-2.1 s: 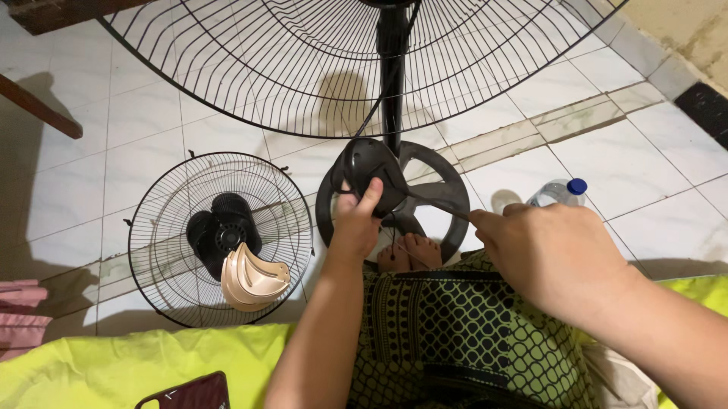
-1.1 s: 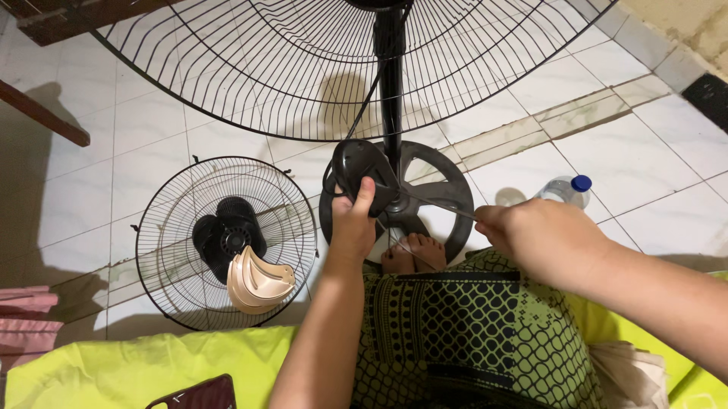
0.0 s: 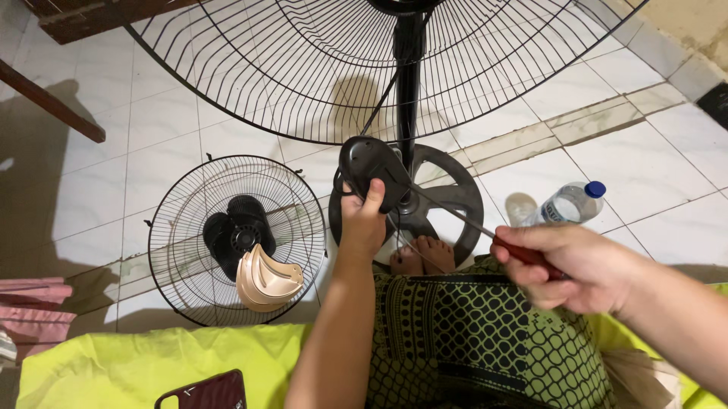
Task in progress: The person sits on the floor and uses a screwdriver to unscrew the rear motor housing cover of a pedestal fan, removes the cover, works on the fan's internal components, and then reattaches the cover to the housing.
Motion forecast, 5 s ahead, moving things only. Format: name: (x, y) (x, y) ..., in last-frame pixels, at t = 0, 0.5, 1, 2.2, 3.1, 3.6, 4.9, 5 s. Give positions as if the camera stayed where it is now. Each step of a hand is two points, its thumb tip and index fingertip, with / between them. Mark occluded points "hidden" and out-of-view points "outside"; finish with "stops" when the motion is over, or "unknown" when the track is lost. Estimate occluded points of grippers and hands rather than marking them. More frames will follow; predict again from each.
black plastic fan switch housing: (374, 173) (376, 157) (389, 138) (375, 143) stops
red-handled screwdriver: (487, 233) (491, 201) (512, 174) (494, 180) (495, 177) (499, 180) (493, 181) (494, 174)
left hand: (377, 181)/(369, 161) (376, 164)/(374, 147) (391, 148)/(387, 126) (379, 154)/(372, 132) (374, 154)/(376, 133) (379, 152)/(371, 132) (379, 154)/(378, 135) (376, 155)/(372, 135)
right hand: (507, 231)/(514, 260) (529, 221)/(534, 217) (533, 169)/(518, 188) (521, 169)/(506, 193) (511, 190)/(500, 167) (511, 180)/(515, 209) (490, 201)/(492, 163) (505, 181)/(495, 176)

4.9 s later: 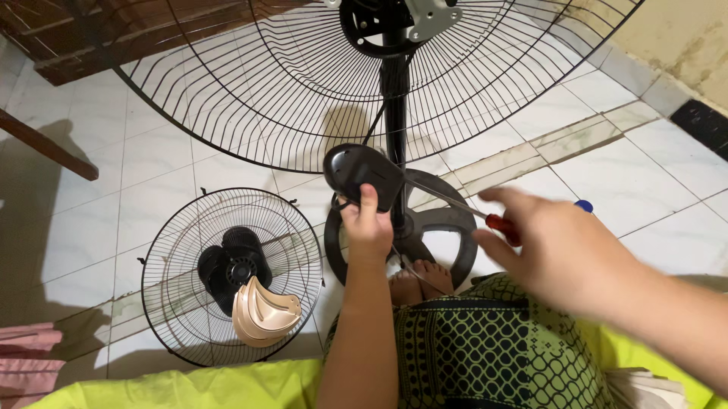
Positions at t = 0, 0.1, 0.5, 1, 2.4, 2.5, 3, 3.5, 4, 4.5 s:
red-handled screwdriver: (480, 215) (482, 204) (483, 202) (481, 204) (486, 203) (484, 202) (481, 204) (484, 204) (487, 200) (480, 203)
right hand: (479, 235)/(478, 196) (493, 211)/(483, 205) (483, 213)/(473, 197) (509, 206)/(483, 205) (497, 206)/(522, 239) (494, 210)/(511, 221) (498, 210)/(516, 210) (487, 218)/(508, 165) (517, 213)/(525, 215) (493, 220)/(497, 199)

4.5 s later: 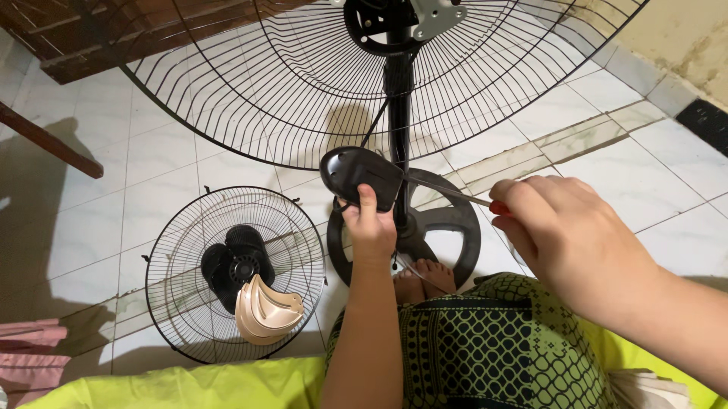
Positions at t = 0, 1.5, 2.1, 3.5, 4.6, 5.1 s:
black plastic fan switch housing: (362, 178) (361, 180) (360, 179) (358, 180) (407, 178) (412, 181)
red-handled screwdriver: (483, 203) (481, 198) (478, 198) (488, 202) (463, 156) (428, 268)
left hand: (364, 186)/(359, 167) (358, 186)/(365, 164) (355, 187)/(366, 165) (348, 188)/(369, 165) (375, 186)/(422, 176) (388, 184)/(409, 174)
right hand: (497, 221)/(502, 199) (503, 214)/(525, 174) (502, 227)/(522, 184) (544, 240)/(509, 188) (419, 207)/(449, 198) (433, 209)/(448, 204)

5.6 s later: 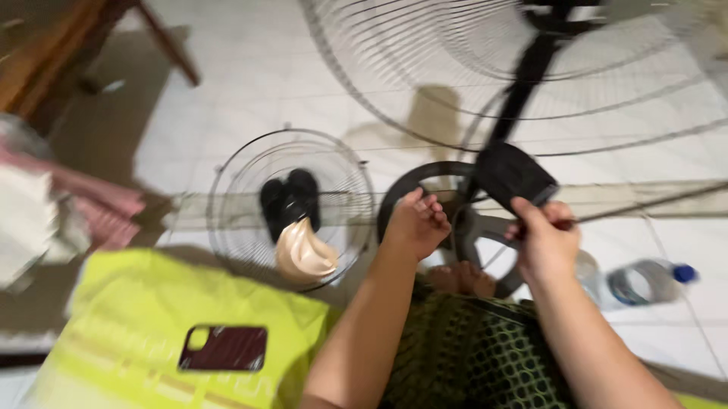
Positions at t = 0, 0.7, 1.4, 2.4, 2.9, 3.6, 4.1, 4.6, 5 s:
black plastic fan switch housing: (514, 178) (495, 176) (493, 176) (500, 184) (507, 195) (479, 194) (481, 196) (472, 163) (468, 170)
red-handled screwdriver: (609, 214) (507, 239) (508, 238) (512, 243) (583, 213) (560, 222) (574, 208) (595, 264) (578, 267)
left hand: (420, 186)/(432, 197) (213, 311)/(205, 310) (226, 316)/(215, 305) (465, 406)/(492, 393) (581, 367)/(602, 343) (481, 209)/(439, 189) (482, 197)/(465, 178) (465, 163)/(457, 151) (462, 171)/(455, 158)
right hand: (519, 202)/(547, 215) (509, 199)/(514, 210) (506, 197)/(508, 215) (518, 206)/(539, 222) (533, 220)/(542, 218) (502, 223)/(518, 234) (525, 230)/(539, 242) (612, 297)/(614, 277) (591, 296)/(598, 275)

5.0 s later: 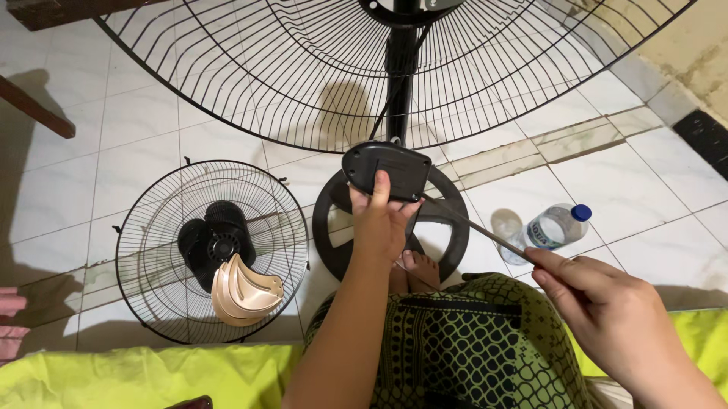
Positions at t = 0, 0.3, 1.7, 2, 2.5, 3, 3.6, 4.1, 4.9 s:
black plastic fan switch housing: (387, 170) (387, 172) (380, 172) (387, 176) (380, 176) (377, 173) (355, 173) (363, 173) (365, 173)
red-handled screwdriver: (514, 250) (507, 252) (471, 245) (471, 243) (469, 256) (469, 245) (468, 235) (468, 239) (471, 244)
left hand: (380, 174)/(370, 161) (386, 175)/(373, 165) (391, 180)/(376, 165) (396, 183)/(380, 167) (389, 185)/(371, 169) (388, 183)/(371, 167) (363, 180)/(347, 168) (375, 182)/(357, 165) (375, 182)/(353, 166)
right hand: (534, 276)/(534, 253) (523, 278)/(520, 254) (492, 246)/(477, 251) (501, 274)/(483, 239) (499, 257)/(479, 276) (479, 247)/(481, 267) (483, 243)/(487, 208) (484, 241)/(481, 260) (494, 243)/(489, 263)

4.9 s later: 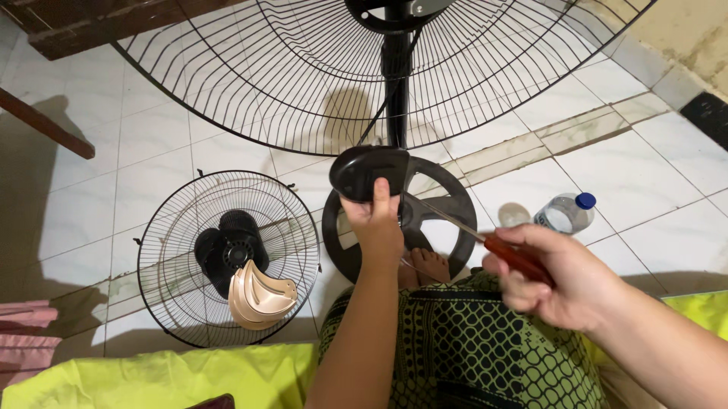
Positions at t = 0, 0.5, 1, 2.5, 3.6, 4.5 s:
black plastic fan switch housing: (370, 174) (366, 171) (356, 173) stops
red-handled screwdriver: (478, 236) (475, 235) (473, 220) (475, 231) (475, 215) (468, 218)
left hand: (380, 182)/(358, 168) (379, 179)/(358, 164) (368, 181)/(347, 168) (372, 181)/(351, 169) (363, 182)/(346, 170) (365, 180)/(347, 168)
right hand: (500, 235)/(496, 255) (478, 245)/(489, 252) (496, 224)/(490, 196) (489, 228)/(485, 262) (501, 215)/(490, 190) (491, 236)/(491, 227)

